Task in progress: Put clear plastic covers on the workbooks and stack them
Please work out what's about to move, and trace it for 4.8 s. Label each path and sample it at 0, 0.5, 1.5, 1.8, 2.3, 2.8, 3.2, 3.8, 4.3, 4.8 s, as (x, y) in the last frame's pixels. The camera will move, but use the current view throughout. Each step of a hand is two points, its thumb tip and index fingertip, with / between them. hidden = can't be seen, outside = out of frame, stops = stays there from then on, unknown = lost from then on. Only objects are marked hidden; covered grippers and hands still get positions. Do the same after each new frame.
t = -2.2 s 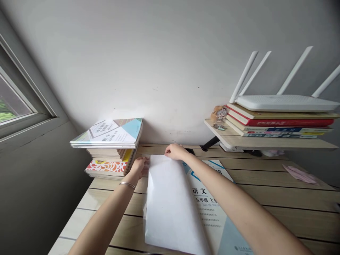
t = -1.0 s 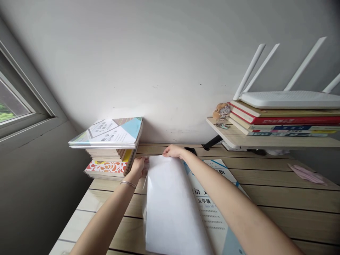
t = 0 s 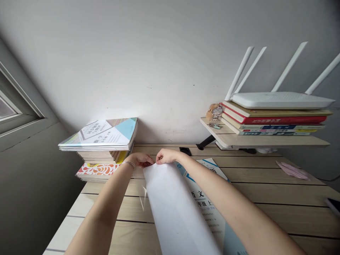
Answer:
Chinese language workbook: (195, 209) (192, 210) (190, 212) (189, 212) (188, 211) (189, 218) (189, 224) (210, 229) (220, 218) (187, 202)
clear plastic book cover: (153, 202) (151, 205) (149, 207) (149, 208) (148, 209) (154, 223) (152, 228) (180, 224) (220, 218) (187, 202)
left hand: (156, 166)/(154, 164) (155, 165)/(152, 162) (157, 168)/(156, 166) (156, 167)/(155, 167) (156, 163)/(155, 164) (163, 217)/(161, 195) (131, 215)/(123, 202) (155, 196)/(172, 202) (189, 207)/(191, 195) (158, 179)/(149, 172)
right hand: (158, 164)/(157, 165) (157, 165)/(157, 165) (156, 168)/(157, 168) (158, 168)/(160, 168) (158, 165)/(159, 166) (173, 188)/(169, 174) (172, 200)/(169, 183) (196, 178)/(188, 176) (233, 191)/(229, 191) (197, 180)/(195, 179)

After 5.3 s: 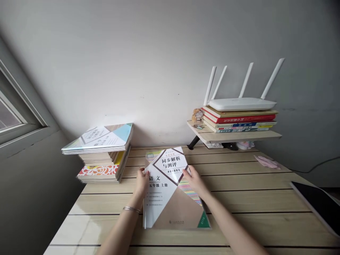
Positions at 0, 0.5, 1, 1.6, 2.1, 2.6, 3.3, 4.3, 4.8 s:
Chinese language workbook: (171, 188) (171, 192) (169, 192) (169, 193) (170, 192) (168, 193) stops
clear plastic book cover: (171, 188) (171, 192) (169, 192) (169, 193) (170, 192) (168, 193) stops
left hand: (147, 171)/(145, 169) (178, 184)/(174, 171) (154, 163)/(151, 157) (160, 201)/(155, 184) (144, 180)/(146, 179) (144, 181)/(146, 173) (149, 172)/(148, 164) (156, 209)/(156, 190) (155, 208)/(156, 190)
right hand: (182, 170)/(181, 168) (182, 173)/(182, 165) (182, 174)/(182, 167) (182, 175)/(182, 169) (184, 174)/(183, 167) (183, 174)/(180, 168) (181, 176)/(180, 169) (184, 212)/(183, 193) (181, 184)/(181, 185)

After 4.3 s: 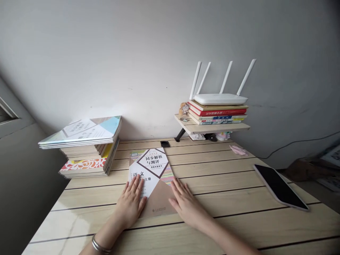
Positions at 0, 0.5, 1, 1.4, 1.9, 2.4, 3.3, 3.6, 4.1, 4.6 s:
Chinese language workbook: (152, 181) (155, 180) (163, 167) (164, 157) (163, 175) (164, 176) (164, 176) (163, 176) (162, 176) (166, 176)
clear plastic book cover: (152, 181) (155, 180) (163, 167) (164, 157) (163, 175) (164, 176) (161, 147) (162, 150) (160, 166) (161, 167)
left hand: (144, 197)/(145, 179) (144, 196)/(144, 179) (138, 190)/(138, 177) (127, 188)/(128, 176) (140, 195)/(142, 184) (136, 194)/(140, 185) (138, 140)/(136, 143) (137, 144)/(135, 148) (139, 168)/(140, 163) (129, 175)/(141, 162)
right hand: (169, 196)/(169, 180) (167, 172)/(168, 173) (165, 154)/(165, 151) (169, 161)/(168, 165) (173, 199)/(169, 194) (191, 196)/(184, 191) (183, 199)/(175, 193) (184, 193)/(178, 194) (189, 182)/(185, 183) (191, 160)/(192, 161)

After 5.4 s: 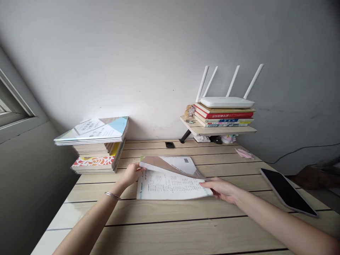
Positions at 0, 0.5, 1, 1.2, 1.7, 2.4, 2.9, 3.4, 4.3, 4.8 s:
Chinese language workbook: (171, 177) (181, 189) (177, 189) (177, 190) (176, 191) (186, 191) (199, 197) (194, 196) (183, 194) (185, 193)
clear plastic book cover: (167, 166) (154, 175) (142, 186) (138, 187) (133, 191) (144, 187) (147, 199) (142, 196) (138, 188) (137, 183)
left hand: (145, 169)/(146, 170) (156, 190)/(157, 199) (134, 208)/(131, 198) (126, 199)/(125, 187) (128, 213)/(130, 197) (152, 198)/(150, 183) (153, 193)/(149, 178) (147, 191)/(148, 190) (149, 191)/(153, 187) (148, 195)/(152, 186)
right hand: (198, 185)/(200, 186) (197, 156)/(199, 154) (169, 154)/(166, 149) (154, 151)/(153, 147) (151, 148)/(153, 148) (176, 139)/(178, 142) (161, 151)/(167, 154) (154, 158)/(156, 161) (163, 202)/(159, 192) (170, 241)/(160, 221)

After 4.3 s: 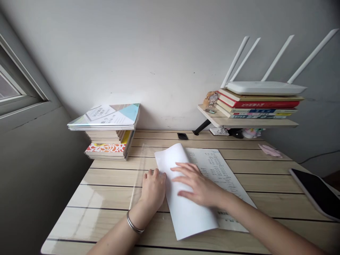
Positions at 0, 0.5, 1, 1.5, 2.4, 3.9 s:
clear plastic book cover: (149, 177) (148, 172) (149, 169) (150, 168) (149, 168) (149, 173)
left hand: (160, 181)/(164, 177) (160, 185)/(164, 176) (160, 184)/(166, 178) (160, 184)/(167, 179) (159, 191)/(166, 190) (158, 178)/(163, 164)
right hand: (177, 194)/(172, 183) (184, 232)/(173, 212) (179, 220)/(171, 206) (179, 219)/(172, 204) (175, 217)/(171, 201) (167, 146)/(168, 149)

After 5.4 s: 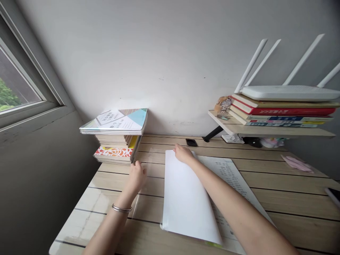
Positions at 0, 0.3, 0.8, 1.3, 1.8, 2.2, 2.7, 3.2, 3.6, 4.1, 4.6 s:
Chinese language workbook: (208, 197) (208, 196) (210, 189) (208, 190) (198, 189) (200, 188) (221, 187) (216, 188) (216, 188) (222, 187) (222, 187)
clear plastic book cover: (152, 186) (157, 183) (162, 181) (159, 180) (157, 180) (158, 180) (169, 179) (168, 182) (168, 182) (169, 179) (170, 176)
left hand: (143, 169)/(141, 165) (147, 170)/(146, 165) (154, 170)/(153, 162) (151, 169)/(151, 161) (150, 169)/(150, 161) (152, 170)/(151, 162) (160, 174)/(156, 164) (159, 176)/(158, 166) (159, 177)/(158, 166) (158, 176)/(160, 166) (159, 176)/(165, 170)
right hand: (175, 150)/(175, 150) (177, 149)/(177, 150) (181, 147)/(181, 145) (242, 189)/(249, 195) (232, 187)/(239, 189) (233, 180)/(232, 181) (245, 169)/(245, 166) (205, 150)/(193, 144) (204, 149)/(194, 141) (213, 226)/(197, 207) (207, 219)/(193, 212)

